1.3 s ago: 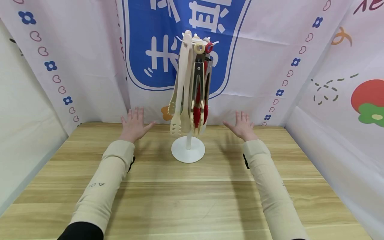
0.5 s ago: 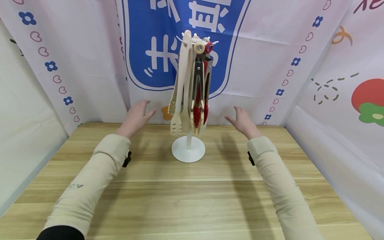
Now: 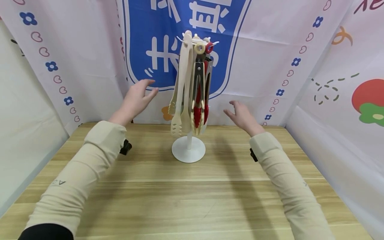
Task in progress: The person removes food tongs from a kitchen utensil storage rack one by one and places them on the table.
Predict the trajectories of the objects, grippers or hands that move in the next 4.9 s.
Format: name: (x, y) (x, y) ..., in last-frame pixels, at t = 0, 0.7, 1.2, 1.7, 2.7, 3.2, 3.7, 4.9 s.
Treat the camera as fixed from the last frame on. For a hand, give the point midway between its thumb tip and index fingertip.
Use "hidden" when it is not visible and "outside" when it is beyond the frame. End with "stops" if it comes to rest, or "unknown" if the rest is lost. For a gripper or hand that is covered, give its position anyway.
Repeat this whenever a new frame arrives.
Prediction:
left hand: (152, 84) (161, 60) (168, 46) (177, 35) (182, 37) stops
right hand: (222, 106) (214, 97) (210, 92) (205, 88) (201, 89) (198, 94) (195, 96) (200, 94)

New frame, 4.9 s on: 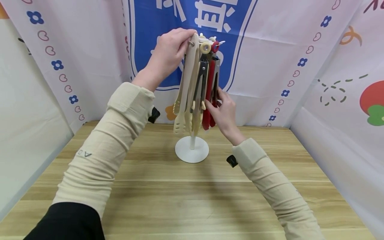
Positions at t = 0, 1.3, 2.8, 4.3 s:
red-tipped steel tongs: (212, 89) (218, 87) (230, 104) (234, 129)
right hand: (204, 93) (208, 92) (221, 109) (226, 132)

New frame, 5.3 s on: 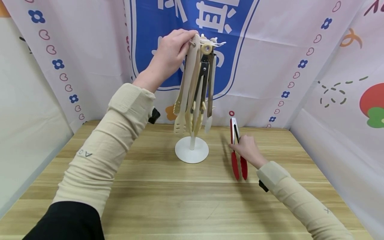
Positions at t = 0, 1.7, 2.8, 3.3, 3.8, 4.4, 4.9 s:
red-tipped steel tongs: (236, 146) (237, 161) stops
right hand: (228, 147) (228, 157) (228, 153) (226, 136) (224, 121) (216, 112) (213, 107)

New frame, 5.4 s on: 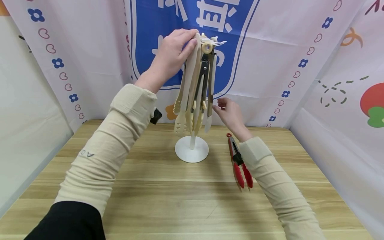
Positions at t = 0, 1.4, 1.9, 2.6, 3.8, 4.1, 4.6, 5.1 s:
right hand: (210, 103) (205, 99) (204, 97) (203, 98) (205, 99) (206, 99) stops

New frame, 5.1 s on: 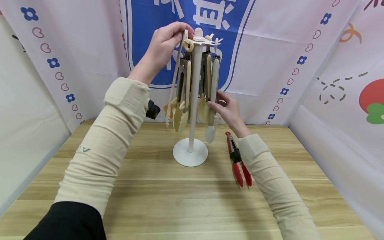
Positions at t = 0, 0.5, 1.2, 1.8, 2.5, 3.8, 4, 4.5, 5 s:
white-tipped steel tongs: (214, 94) (215, 93) (220, 93) (227, 97) (236, 100) (253, 111) (255, 114) (257, 127) (258, 136)
right hand: (206, 97) (207, 96) (211, 96) (217, 98) (228, 99) (245, 109) (247, 111) (248, 122) (248, 131)

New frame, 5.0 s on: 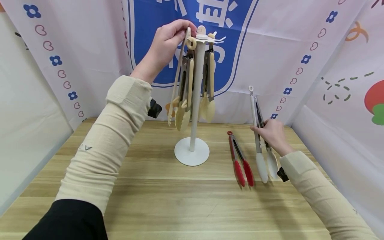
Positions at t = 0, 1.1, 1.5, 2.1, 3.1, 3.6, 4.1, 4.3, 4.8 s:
white-tipped steel tongs: (260, 136) (262, 150) (263, 155) (263, 162) (263, 168) stops
right hand: (250, 131) (251, 144) (251, 148) (251, 153) (249, 159) (249, 159) (244, 147) (238, 138) (230, 119)

